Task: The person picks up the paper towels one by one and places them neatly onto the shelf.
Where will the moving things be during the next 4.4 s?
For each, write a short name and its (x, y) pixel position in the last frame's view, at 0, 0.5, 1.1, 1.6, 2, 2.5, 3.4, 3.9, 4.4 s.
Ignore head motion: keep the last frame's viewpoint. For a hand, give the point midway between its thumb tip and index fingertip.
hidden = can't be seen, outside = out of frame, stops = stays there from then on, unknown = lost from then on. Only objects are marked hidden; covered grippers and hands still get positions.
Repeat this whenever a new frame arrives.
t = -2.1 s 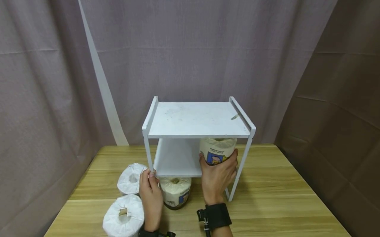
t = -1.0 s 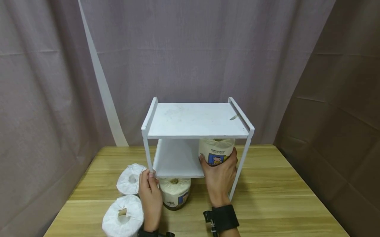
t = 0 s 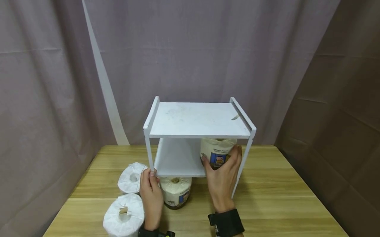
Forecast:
right hand: (225, 152) (221, 146) (217, 143) (216, 143) (215, 142) (216, 143) (216, 146) (219, 151) (221, 152)

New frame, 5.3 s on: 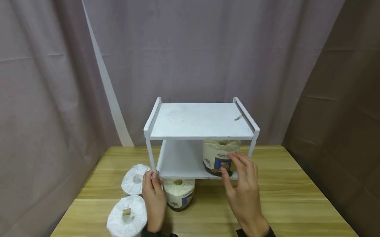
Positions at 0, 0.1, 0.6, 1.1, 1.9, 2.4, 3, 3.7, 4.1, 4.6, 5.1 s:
right hand: (232, 162) (232, 163) (241, 166) (244, 171) (250, 174) (254, 175) (254, 175) (251, 169) (248, 169) (247, 173) (247, 174)

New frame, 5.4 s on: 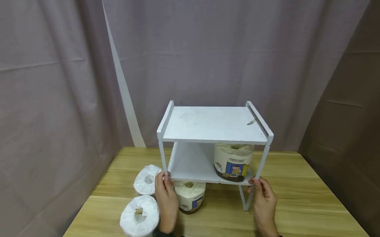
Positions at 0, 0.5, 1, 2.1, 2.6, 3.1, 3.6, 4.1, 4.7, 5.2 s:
left hand: (175, 173) (179, 172) (179, 173) (180, 179) (188, 184) (196, 191) (199, 191) stops

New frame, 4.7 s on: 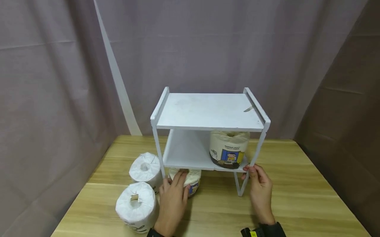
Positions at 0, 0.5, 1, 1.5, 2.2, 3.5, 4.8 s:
cream-wrapped paper roll with blue cartoon label: (185, 182) (185, 182) (185, 181) (185, 182) (184, 183) (185, 187) (187, 191)
left hand: (196, 178) (196, 178) (195, 180) (194, 181) (194, 181) (195, 188) (194, 195)

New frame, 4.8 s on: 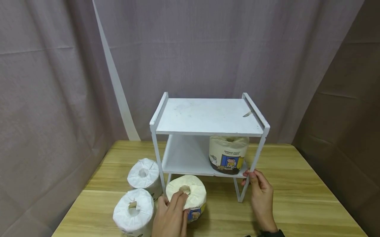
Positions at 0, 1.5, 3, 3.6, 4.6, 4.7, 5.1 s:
cream-wrapped paper roll with blue cartoon label: (186, 197) (187, 193) (186, 190) (183, 181) (184, 170) (184, 168) (185, 163)
left hand: (194, 202) (193, 196) (194, 193) (191, 183) (193, 171) (193, 170) (195, 164)

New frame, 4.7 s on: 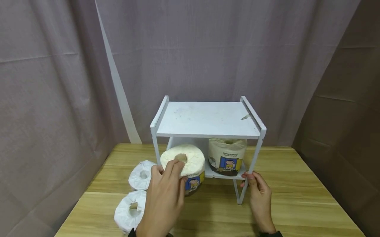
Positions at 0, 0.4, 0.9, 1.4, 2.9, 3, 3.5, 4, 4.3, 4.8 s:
cream-wrapped paper roll with blue cartoon label: (183, 169) (184, 164) (186, 159) (186, 157) (188, 155) stops
left hand: (192, 171) (194, 165) (196, 159) (196, 156) (200, 153) (200, 154) (203, 150) (203, 148) stops

